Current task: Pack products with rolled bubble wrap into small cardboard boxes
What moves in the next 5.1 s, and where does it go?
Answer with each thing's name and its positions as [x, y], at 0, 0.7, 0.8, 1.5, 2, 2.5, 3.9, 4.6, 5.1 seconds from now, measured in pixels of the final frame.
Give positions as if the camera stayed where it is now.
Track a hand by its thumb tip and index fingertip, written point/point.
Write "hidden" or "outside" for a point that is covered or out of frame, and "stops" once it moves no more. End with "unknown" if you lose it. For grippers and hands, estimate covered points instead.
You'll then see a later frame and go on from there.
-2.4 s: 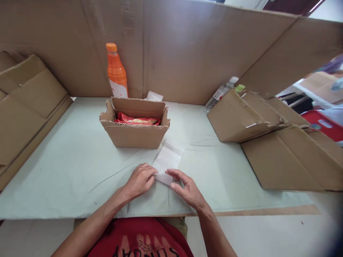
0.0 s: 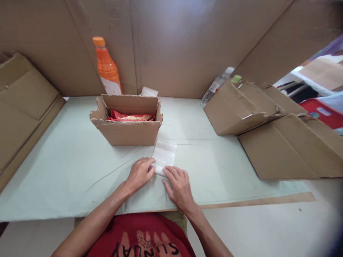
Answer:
white bubble wrap sheet: [163, 158] [162, 158] [162, 158] [161, 160] [162, 164] [161, 164] [139, 169] [140, 99] [129, 127]
left hand: [151, 167]/[156, 162] [153, 169]/[158, 164] [154, 170]/[158, 161] [154, 168]/[157, 164] [156, 171]/[158, 168] [154, 167]/[157, 164] [135, 169]/[136, 159] [101, 130]/[108, 120] [103, 133]/[111, 129]
right hand: [166, 178]/[162, 171] [167, 175]/[162, 169] [167, 173]/[163, 167] [167, 175]/[162, 169] [168, 175]/[165, 167] [167, 173]/[165, 166] [144, 173]/[144, 171] [149, 104]/[150, 103] [144, 124]/[146, 128]

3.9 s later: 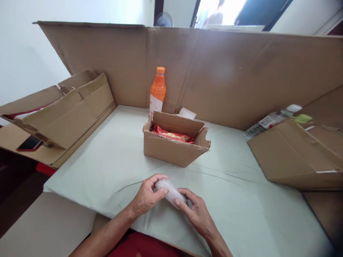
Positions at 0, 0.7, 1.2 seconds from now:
white bubble wrap sheet: [170, 192] [193, 125] [167, 145]
left hand: [167, 191]/[168, 180] [149, 142]/[158, 136] [148, 146]/[157, 145]
right hand: [176, 198]/[174, 195] [203, 132]/[202, 131] [183, 145]/[185, 151]

